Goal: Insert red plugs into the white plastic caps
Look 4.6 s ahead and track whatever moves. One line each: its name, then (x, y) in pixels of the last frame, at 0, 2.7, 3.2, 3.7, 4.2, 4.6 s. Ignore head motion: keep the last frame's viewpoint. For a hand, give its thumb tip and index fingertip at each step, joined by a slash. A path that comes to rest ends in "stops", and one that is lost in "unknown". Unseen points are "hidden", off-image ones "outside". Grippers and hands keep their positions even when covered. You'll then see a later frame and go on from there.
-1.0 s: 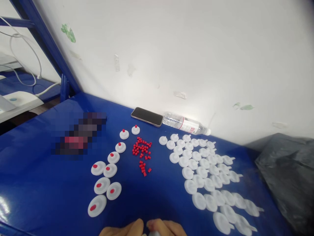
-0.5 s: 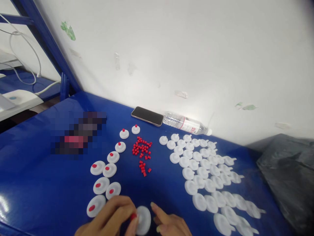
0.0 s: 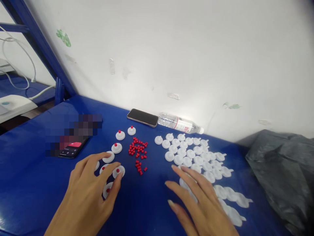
white plastic cap: (158, 140) hidden (153, 181) (141, 143) (126, 143) (127, 147)
small red plug: hidden hidden (139, 159) (130, 131) (127, 135) (125, 137)
left hand: (118, 172)/(121, 166) (139, 156)/(147, 156) (133, 155)/(140, 168) (137, 135)/(142, 132) (121, 134)/(124, 140) (123, 135)/(129, 138)

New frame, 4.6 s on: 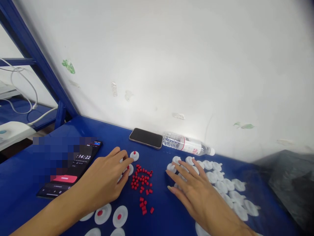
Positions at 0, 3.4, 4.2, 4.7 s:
white plastic cap: (177, 160) (177, 179) (158, 207) (158, 221)
small red plug: hidden hidden (152, 202) (146, 212)
left hand: (125, 166)/(132, 167) (135, 178)/(142, 182) (150, 199)/(154, 203) unknown
right hand: (170, 185)/(166, 172) (177, 182)/(166, 175) (162, 208)/(152, 210) (157, 234)/(149, 210)

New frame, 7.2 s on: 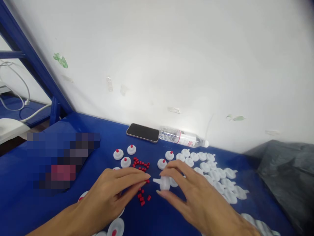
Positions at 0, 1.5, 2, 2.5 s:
white plastic cap: (164, 183) (184, 162) (176, 169) (176, 169)
small red plug: (148, 180) (180, 162) (179, 167) (179, 167)
left hand: (143, 181)/(151, 179) (129, 175)/(132, 181) unknown
right hand: (164, 186)/(160, 175) (181, 163)/(178, 163) (185, 158)/(179, 157) (181, 159)/(178, 154)

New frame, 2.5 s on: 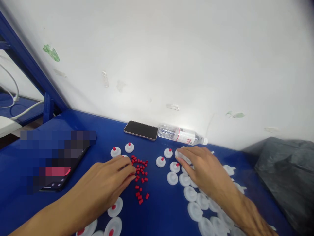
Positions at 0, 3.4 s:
white plastic cap: (183, 157) (176, 158)
left hand: (131, 171)/(134, 176) (123, 172)/(127, 180)
right hand: (180, 157)/(176, 151) (185, 153)/(180, 147)

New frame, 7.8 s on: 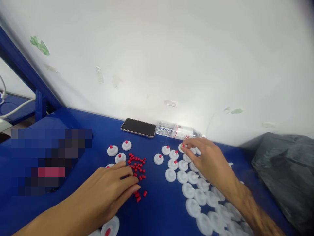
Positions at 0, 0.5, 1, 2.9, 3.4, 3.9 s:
white plastic cap: hidden (188, 158) (192, 151) (193, 158) (188, 156) (184, 156)
right hand: (185, 146)/(182, 147) (189, 153)/(187, 150) (190, 154)/(187, 149) (189, 158)/(185, 158) (191, 153)/(188, 157) (187, 167)/(182, 163)

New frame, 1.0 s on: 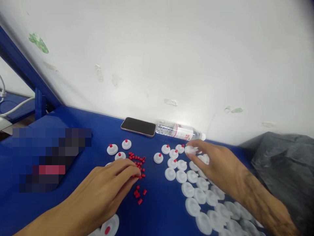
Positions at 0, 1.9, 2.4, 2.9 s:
white plastic cap: (191, 150) (192, 157) (188, 155) (184, 155)
right hand: (190, 153)/(186, 148) (188, 157)/(184, 157) (190, 152)/(187, 156) (187, 165)/(181, 162)

